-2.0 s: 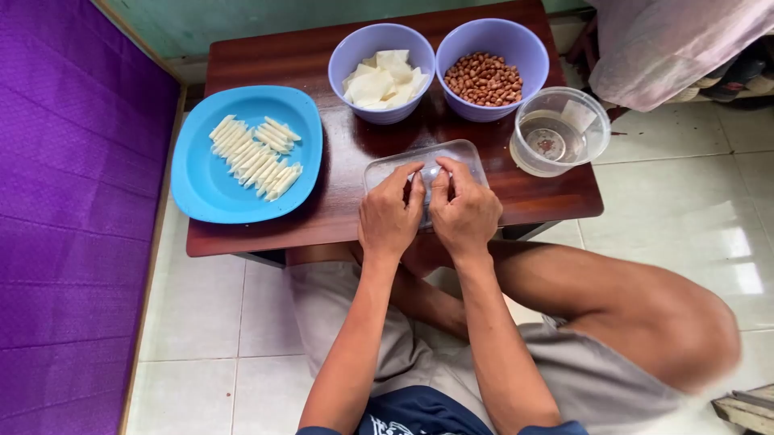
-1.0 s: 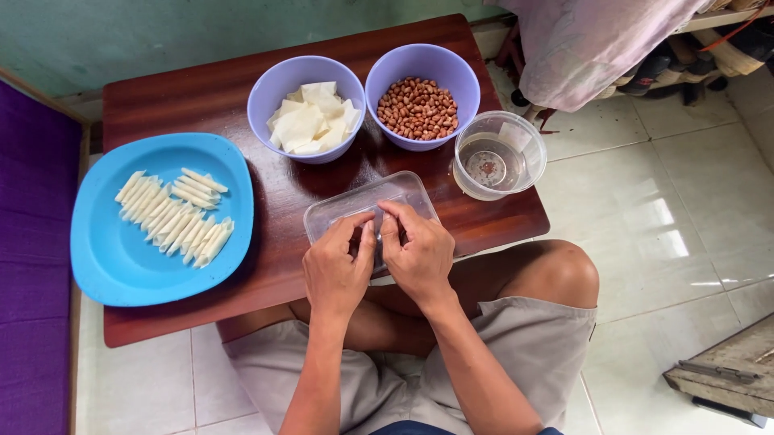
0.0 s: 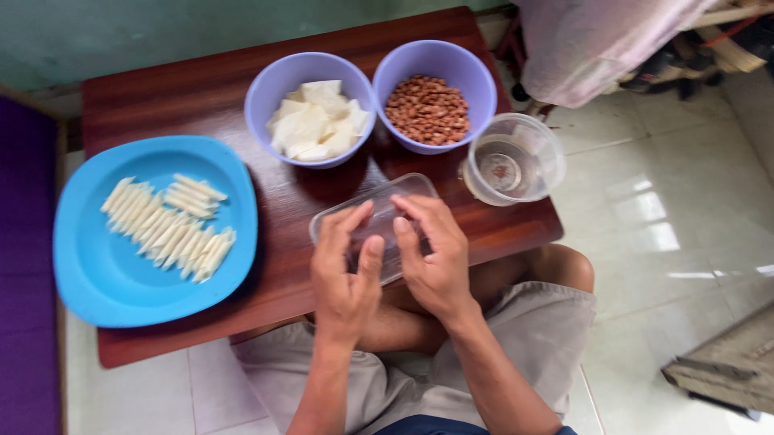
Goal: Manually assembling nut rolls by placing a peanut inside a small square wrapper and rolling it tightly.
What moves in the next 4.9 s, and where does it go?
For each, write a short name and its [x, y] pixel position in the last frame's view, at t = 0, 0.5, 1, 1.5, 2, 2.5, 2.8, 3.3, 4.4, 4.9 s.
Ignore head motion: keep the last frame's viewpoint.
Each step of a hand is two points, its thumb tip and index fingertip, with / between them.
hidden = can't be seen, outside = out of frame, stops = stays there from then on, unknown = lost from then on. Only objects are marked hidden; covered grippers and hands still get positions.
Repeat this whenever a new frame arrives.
small white square wrapper: hidden hidden [299, 113] [323, 84] [331, 102] [321, 88] [323, 98] [313, 93] [324, 103] [318, 108]
left hand: [377, 240]/[375, 202] [256, 146]/[245, 104] [307, 112]/[297, 107] [322, 84]/[312, 56] [312, 89]/[315, 87] [319, 97]/[293, 46] [302, 85]/[313, 71] [285, 82]/[293, 62] [311, 98]/[299, 60] [290, 81]/[291, 47]
right hand: [400, 219]/[389, 200] [319, 279]/[302, 223] [340, 75]/[319, 40] [342, 76]/[336, 50] [341, 83]/[342, 74] [350, 67]/[340, 67] [340, 72]/[331, 70] [343, 77]/[340, 68] [341, 79]/[347, 45] [335, 81]/[339, 47]

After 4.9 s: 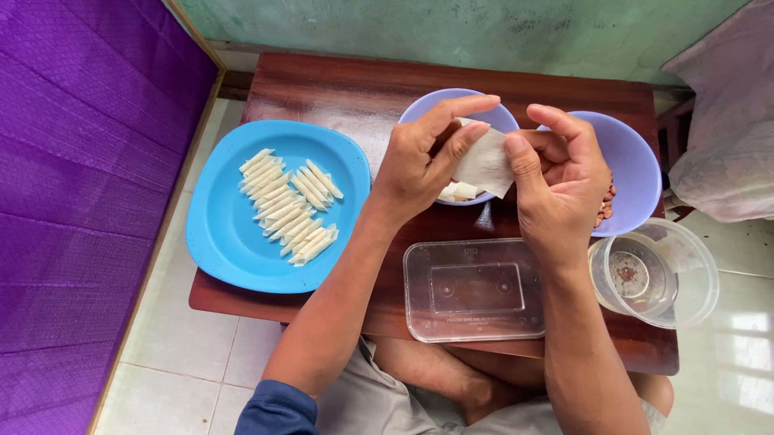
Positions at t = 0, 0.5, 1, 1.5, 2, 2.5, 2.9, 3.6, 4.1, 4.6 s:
small white square wrapper: [486, 160] [482, 159] [480, 164] [488, 153] [483, 158] [499, 168] [494, 162] [475, 162] [472, 172] [475, 169]
left hand: [475, 127]/[491, 95] [480, 125]/[493, 79] [486, 138]/[478, 71] [496, 149]/[496, 111] [478, 140]/[490, 114] [494, 156]/[487, 157] [489, 152]/[482, 158] [469, 124]/[461, 148] [471, 129]/[462, 157] [474, 142]/[472, 141]
right hand: [514, 139]/[535, 107] [515, 139]/[526, 109] [502, 146]/[517, 114] [507, 141]/[522, 116] [511, 141]/[506, 133] [514, 141]/[511, 145] [522, 137]/[516, 144] [502, 145]/[498, 141] [484, 151]/[481, 148] [496, 148]/[492, 149]

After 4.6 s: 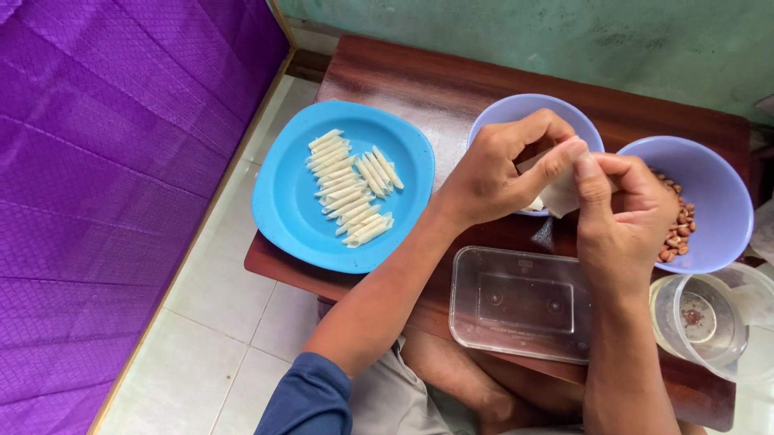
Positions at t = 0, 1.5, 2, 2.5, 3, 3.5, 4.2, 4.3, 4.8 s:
small white square wrapper: [561, 184] [562, 172] [576, 163] [603, 142] [578, 171] [627, 238] [525, 321] [523, 312] [525, 298]
left hand: [572, 155]/[568, 155] [567, 143]/[548, 171] [559, 137]/[551, 175] [574, 162]/[582, 158] [558, 167]/[554, 172] [623, 214]/[634, 204] [515, 293]/[518, 279] [515, 303]/[514, 283] [514, 282]/[508, 275]
right hand: [584, 165]/[578, 166] [593, 160]/[577, 175] [583, 171]/[576, 169] [610, 168]/[613, 155] [584, 179]/[602, 151] [572, 269]/[621, 234] [556, 326]/[555, 311] [537, 327]/[535, 315] [530, 311]/[532, 306]

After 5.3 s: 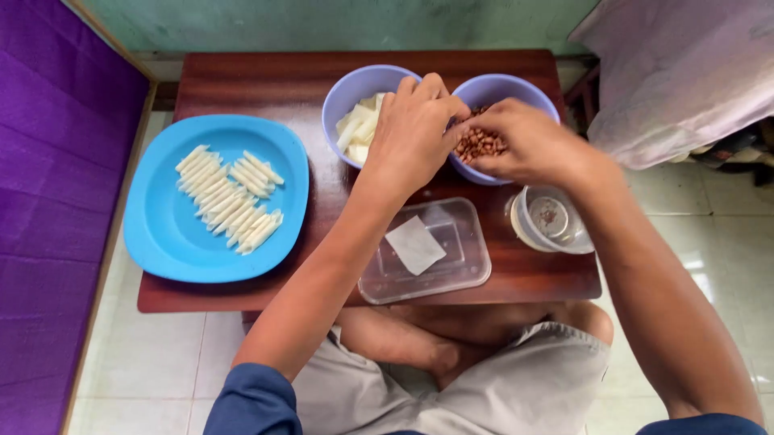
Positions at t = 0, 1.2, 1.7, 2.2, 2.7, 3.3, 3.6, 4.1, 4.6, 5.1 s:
left hand: [462, 126]/[462, 119] [450, 130]/[454, 117] [452, 133]/[456, 119] [452, 136]/[456, 125] [449, 133]/[456, 117] [450, 133]/[457, 118] [448, 139]/[455, 125] [450, 140]/[456, 125] [452, 130]/[460, 114] [426, 227]/[430, 218]
right hand: [483, 165]/[467, 132] [490, 158]/[487, 143] [497, 137]/[490, 134] [472, 163]/[474, 141] [526, 123]/[502, 112] [513, 129]/[503, 126] [506, 116]/[499, 132] [495, 152]/[486, 148] [519, 126]/[499, 111] [457, 273]/[435, 253]

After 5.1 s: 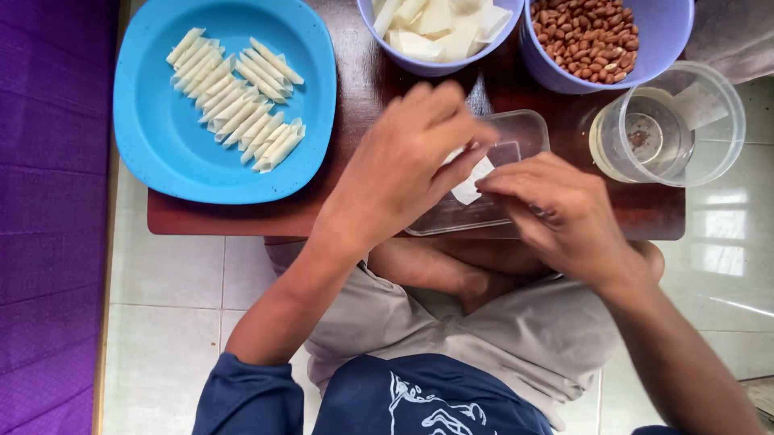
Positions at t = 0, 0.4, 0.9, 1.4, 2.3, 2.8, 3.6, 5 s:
small white square wrapper: [469, 176] [467, 153] [468, 148] [464, 151] stops
left hand: [479, 153]/[487, 143] [457, 194]/[454, 186] [459, 191]/[458, 182] [460, 186]/[455, 185] [458, 182]/[453, 179] [457, 181]/[455, 173] [456, 179]/[453, 175] [457, 169]/[452, 159]
right hand: [507, 212]/[483, 187] [471, 186]/[467, 178] [473, 185]/[467, 175] [469, 193]/[470, 190] [469, 179]/[471, 172] [466, 177]/[467, 174] [467, 177]/[467, 175] [467, 169]/[468, 167]

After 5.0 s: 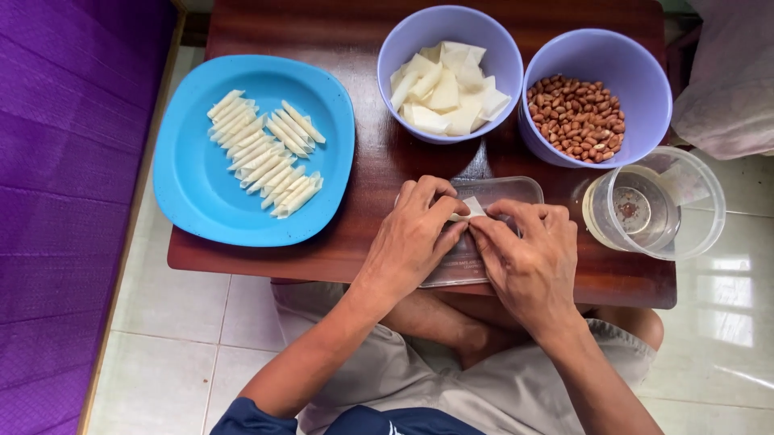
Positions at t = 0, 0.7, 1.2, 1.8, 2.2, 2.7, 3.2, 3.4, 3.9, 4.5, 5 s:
small white square wrapper: [469, 210] [470, 206] [478, 192] [520, 195] [504, 190] [494, 190] [476, 203] [428, 202] [410, 199] [402, 220] [342, 199]
left hand: [465, 223]/[460, 215] [464, 216]/[460, 216] [452, 203]/[452, 183] [517, 216]/[529, 186] [508, 210]/[503, 195] [508, 216]/[494, 203] [491, 239]/[484, 198] [429, 226]/[432, 216] [410, 222]/[406, 201] [399, 236]/[407, 216] [302, 198]/[309, 191]
right hand: [474, 224]/[475, 222] [473, 215]/[474, 211] [491, 197]/[485, 197] [520, 189]/[497, 204] [529, 201]/[508, 187] [510, 213]/[501, 196] [485, 225]/[473, 208] [444, 218]/[433, 202] [423, 213]/[416, 208] [397, 251]/[396, 236] [351, 222]/[346, 221]

